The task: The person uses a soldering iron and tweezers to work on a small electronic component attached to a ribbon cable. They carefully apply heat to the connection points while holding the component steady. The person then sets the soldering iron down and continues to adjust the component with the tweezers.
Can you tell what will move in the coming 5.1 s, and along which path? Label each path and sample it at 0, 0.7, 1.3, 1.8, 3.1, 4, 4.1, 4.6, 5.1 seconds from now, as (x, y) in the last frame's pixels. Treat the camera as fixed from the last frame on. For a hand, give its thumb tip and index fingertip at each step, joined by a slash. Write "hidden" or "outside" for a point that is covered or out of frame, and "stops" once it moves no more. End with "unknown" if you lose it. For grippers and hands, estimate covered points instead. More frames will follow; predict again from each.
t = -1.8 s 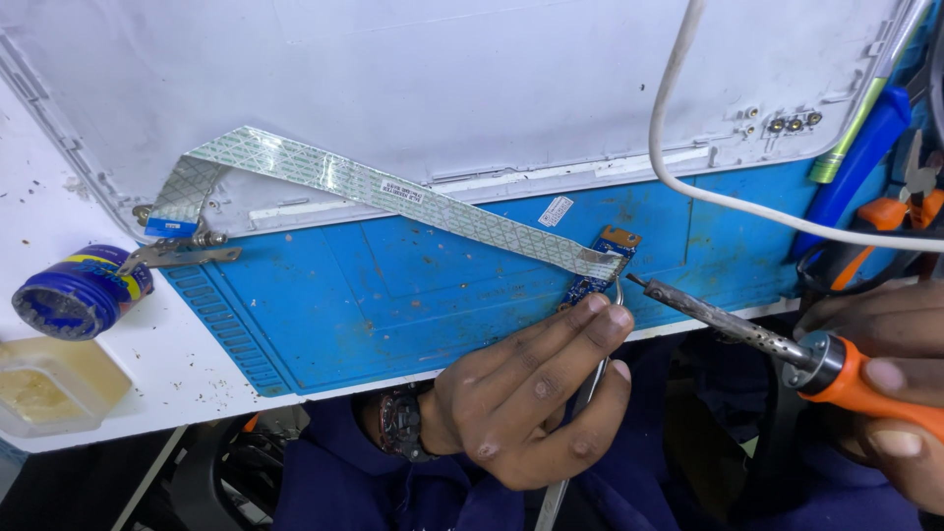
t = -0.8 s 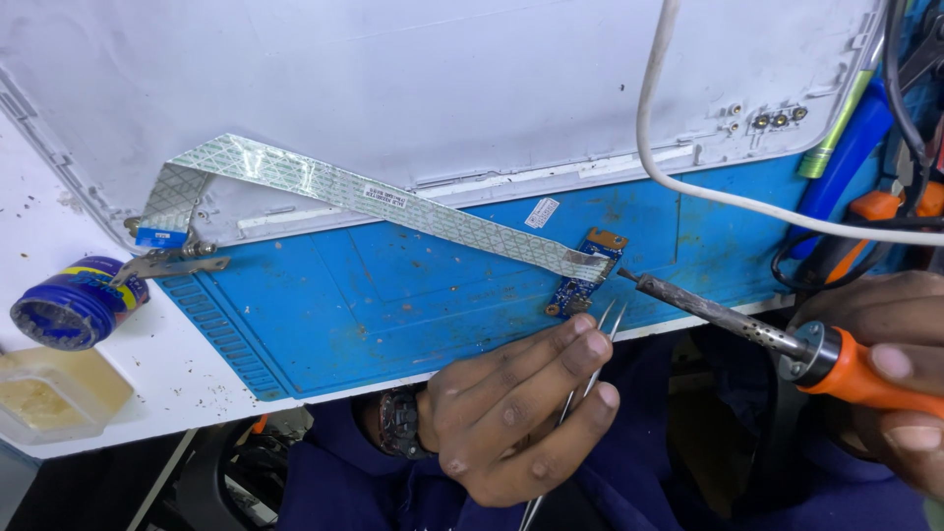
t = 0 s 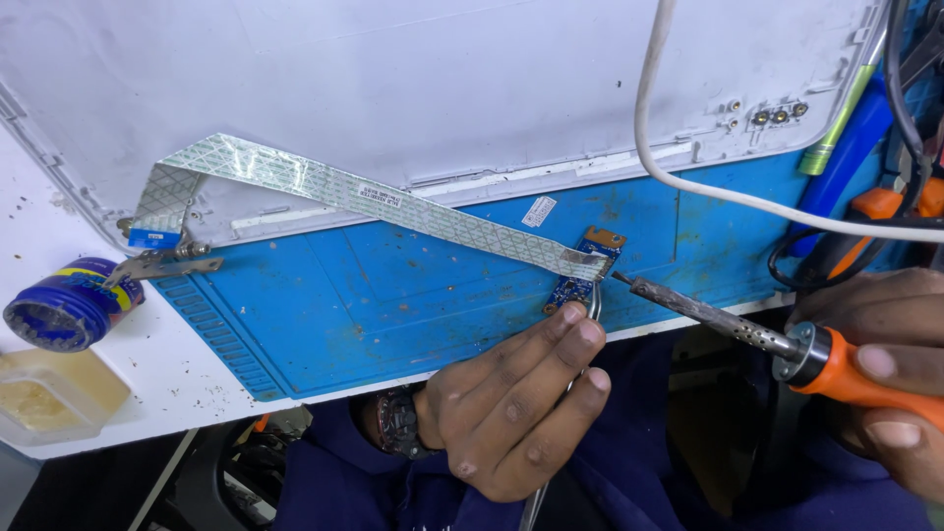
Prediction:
orange-handled soldering iron: (808, 355) (809, 356) (797, 356) (788, 355) (802, 356) stops
right hand: (897, 427)/(871, 361) (902, 420)/(873, 354) (875, 424)/(853, 359) (851, 422)/(842, 362) (882, 424)/(862, 355) stops

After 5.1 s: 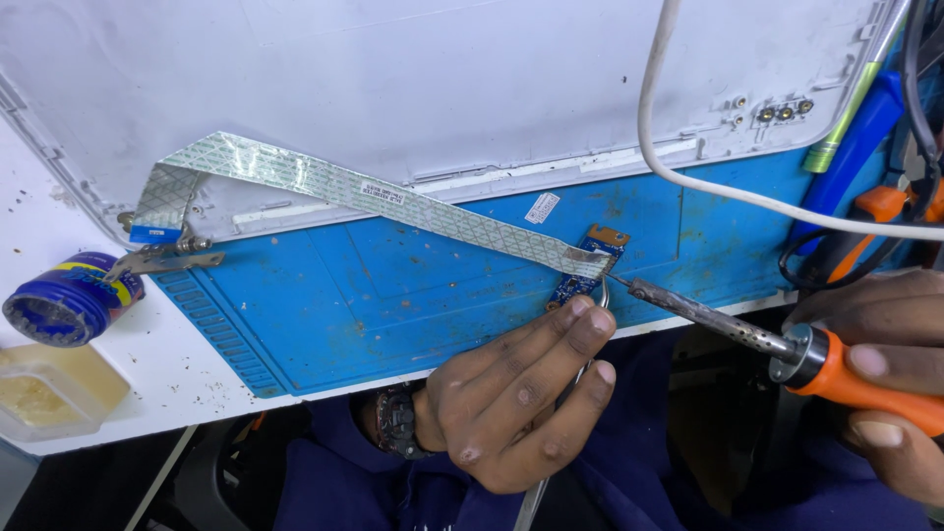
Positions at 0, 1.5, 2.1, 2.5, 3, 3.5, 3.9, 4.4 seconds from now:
right hand: (886, 427)/(864, 358) (877, 426)/(857, 360) (878, 423)/(857, 360) (882, 423)/(861, 361) (876, 422)/(854, 356) (863, 422)/(844, 358) (843, 424)/(833, 366) (888, 429)/(861, 358)

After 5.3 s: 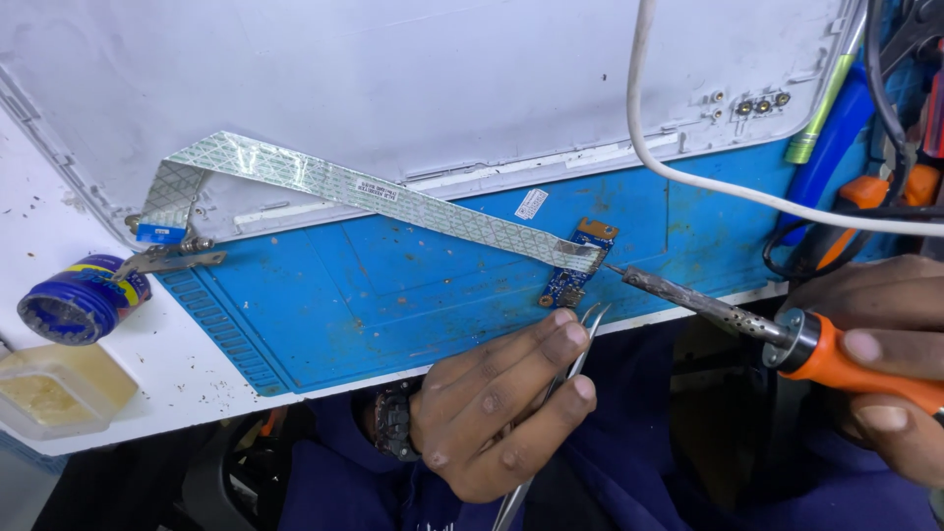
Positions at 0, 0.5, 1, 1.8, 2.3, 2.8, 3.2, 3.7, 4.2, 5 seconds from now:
orange-handled soldering iron: (797, 341) (799, 339) (799, 337) (805, 355) (825, 354) (815, 351) (817, 353) (849, 358) (835, 345) (819, 341)
metal tweezers: (540, 413) (545, 411) (548, 408) (569, 413) (574, 413) (571, 412) (570, 413) (573, 419) (551, 422) (565, 409)
left hand: (580, 393)/(586, 385) (586, 388)/(578, 380) (569, 395)/(577, 376) (586, 394)/(591, 386) (584, 397)/(588, 391) (576, 395)/(584, 389) (573, 402)/(583, 387) (579, 398)/(588, 390) (570, 399)/(571, 397) (591, 347)/(597, 337)
right hand: (883, 407)/(856, 344) (899, 413)/(866, 346) (894, 406)/(863, 344) (904, 417)/(869, 355) (924, 425)/(877, 363) (885, 419)/(874, 364) (885, 421)/(851, 368) (943, 417)/(918, 351) (936, 414)/(875, 354) (891, 411)/(859, 415)

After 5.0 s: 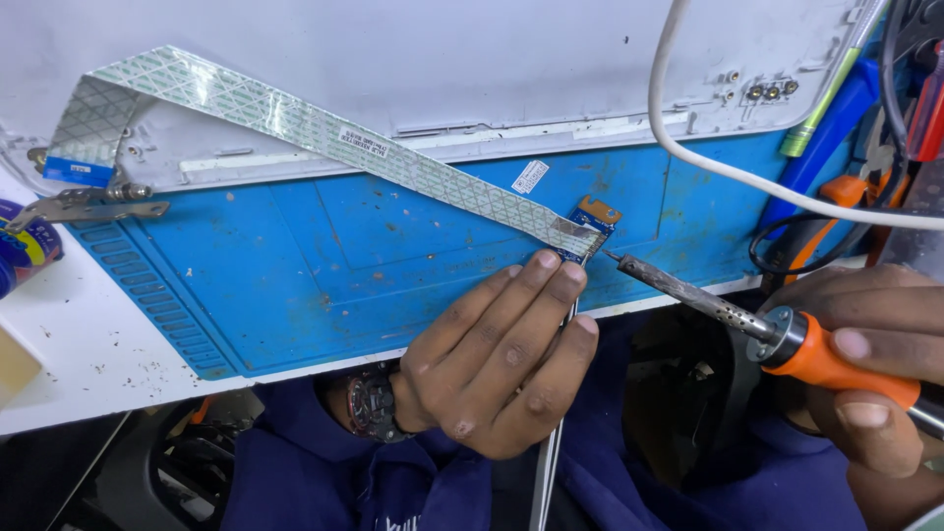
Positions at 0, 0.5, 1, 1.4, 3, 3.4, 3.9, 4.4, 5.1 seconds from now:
orange-handled soldering iron: (782, 338) (780, 339) (799, 330) (792, 331) (801, 337) (790, 335) (796, 330) (795, 326) (791, 323)
metal tweezers: (558, 401) (570, 402) (574, 396) (575, 395) (569, 405) (567, 407) (558, 408) (551, 417) (542, 435)
left hand: (588, 336)/(593, 327) (590, 343)/(600, 326) (591, 333)/(602, 321) (588, 339)/(604, 321) (595, 341)/(603, 327) (595, 344)/(604, 328) (586, 346)/(595, 337) (585, 361)/(594, 350) (585, 373)/(588, 360)
right hand: (848, 405)/(809, 408) (869, 398)/(852, 352) (909, 324)/(901, 320) (890, 321)/(933, 305) (899, 331)/(908, 338) (877, 388)/(822, 323) (870, 328)/(885, 313) (912, 398)/(835, 318) (942, 411)/(866, 330)

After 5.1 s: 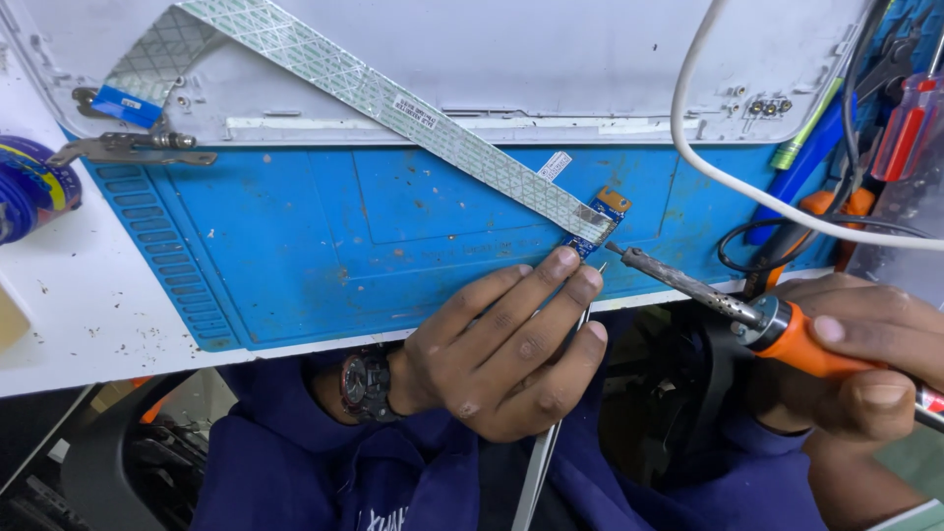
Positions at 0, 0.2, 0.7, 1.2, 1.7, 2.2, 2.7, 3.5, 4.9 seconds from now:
orange-handled soldering iron: (765, 323) (765, 323) (765, 325) (769, 323) (777, 324) (774, 317) (772, 313) (780, 301) hidden
metal tweezers: (556, 401) (561, 396) (563, 391) (567, 390) (566, 390) (565, 389) (564, 388) (557, 399) (474, 425)
left hand: (599, 344)/(600, 333) (597, 339)/(601, 326) (593, 338)/(598, 316) (591, 341)/(598, 313) (591, 340)/(597, 313) (591, 340)/(597, 314) (588, 337)/(592, 314) (589, 336)/(591, 319) (506, 417)/(524, 401)
right hand: (894, 399)/(829, 332) (906, 406)/(835, 343) (906, 422)/(843, 345) (911, 420)/(842, 348) (914, 415)/(846, 361) (918, 404)/(842, 347) (911, 396)/(835, 343) (939, 340)/(850, 292) unknown

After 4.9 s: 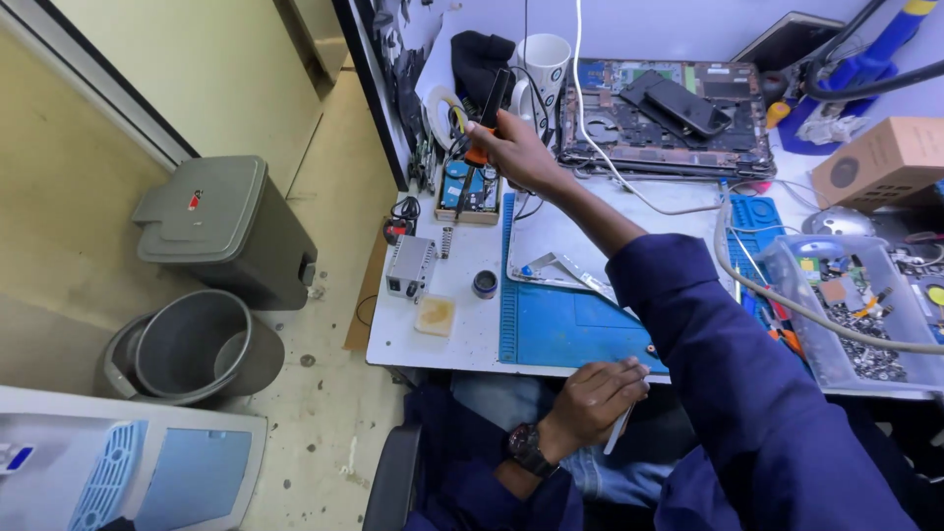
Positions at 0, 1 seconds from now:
orange-handled soldering iron: (474, 162) (471, 183)
right hand: (467, 127)/(486, 142) (466, 171)/(485, 150)

